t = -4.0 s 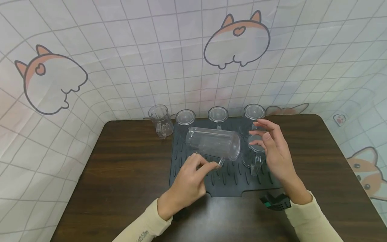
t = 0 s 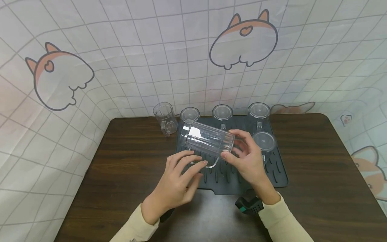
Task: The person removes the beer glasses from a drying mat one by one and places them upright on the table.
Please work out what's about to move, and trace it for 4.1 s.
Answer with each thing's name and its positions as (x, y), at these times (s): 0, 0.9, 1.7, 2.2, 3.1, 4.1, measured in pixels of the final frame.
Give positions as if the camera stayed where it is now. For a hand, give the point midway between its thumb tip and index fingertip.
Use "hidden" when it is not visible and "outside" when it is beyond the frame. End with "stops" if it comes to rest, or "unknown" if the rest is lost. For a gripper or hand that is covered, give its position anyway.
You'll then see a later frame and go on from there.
left hand: (202, 166) (183, 153) stops

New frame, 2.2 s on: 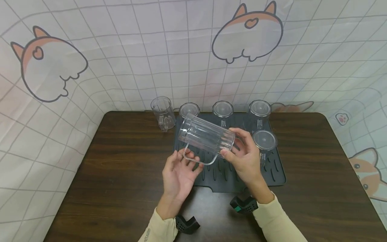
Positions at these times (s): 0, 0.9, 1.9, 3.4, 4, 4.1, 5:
clear ribbed beer mug: (207, 135) (205, 138) (205, 137) (194, 133) (179, 128) (177, 127) (151, 120)
left hand: (183, 151) (184, 150) (185, 151) (175, 152) (163, 147) (161, 146) (141, 139)
right hand: (224, 140) (222, 142) (223, 141) (261, 119) (286, 121) (287, 122) (283, 136)

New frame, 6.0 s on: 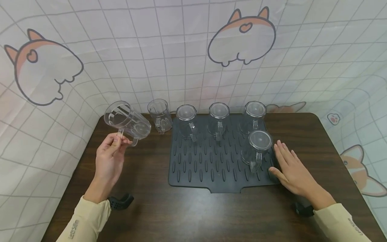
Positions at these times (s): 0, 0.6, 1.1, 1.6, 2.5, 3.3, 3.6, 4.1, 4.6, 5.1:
clear ribbed beer mug: (128, 122) (130, 121) (133, 120) (138, 119) (142, 117) stops
left hand: (123, 136) (126, 133) (131, 130) (135, 128) (140, 126) (141, 124) (139, 123) (133, 121) (129, 118) (141, 115)
right hand: (268, 155) (263, 162) stops

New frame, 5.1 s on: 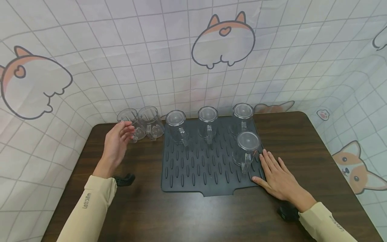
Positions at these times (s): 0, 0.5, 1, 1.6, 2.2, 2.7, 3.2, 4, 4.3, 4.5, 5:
left hand: (130, 122) (148, 121) (167, 126) (186, 133) (202, 141) (212, 147) (223, 153) (240, 162) (244, 164) (247, 165) (248, 165)

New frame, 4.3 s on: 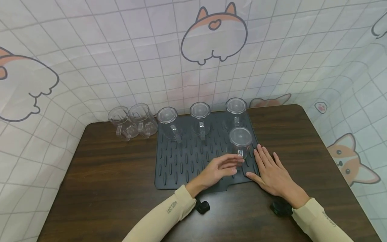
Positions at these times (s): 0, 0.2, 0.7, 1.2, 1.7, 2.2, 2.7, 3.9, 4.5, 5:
clear ribbed beer mug: (239, 145) (239, 145) (239, 145) (241, 145) (239, 145) (238, 147) (236, 151) (210, 141) (199, 139) (197, 141)
left hand: (237, 161) (240, 162) (241, 163) (238, 162) (234, 163) (230, 165) (224, 168) (202, 158) (199, 159) (197, 162)

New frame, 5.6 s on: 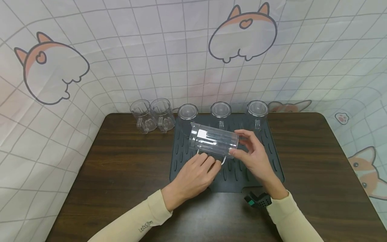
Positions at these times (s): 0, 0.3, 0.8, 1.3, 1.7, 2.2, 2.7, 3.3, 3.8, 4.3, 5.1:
clear ribbed beer mug: (215, 140) (214, 141) (215, 140) (220, 135) (222, 132) (220, 131) (217, 133) (215, 133) (213, 133) (212, 134) (209, 134)
left hand: (216, 162) (217, 163) (217, 161) (207, 152) (198, 148) (191, 144) (188, 146) (194, 147) (192, 148) (189, 146) (187, 148)
right hand: (231, 141) (230, 141) (232, 139) (237, 137) (239, 135) (238, 134) (235, 137) (232, 138) (231, 137) (229, 138) (228, 135)

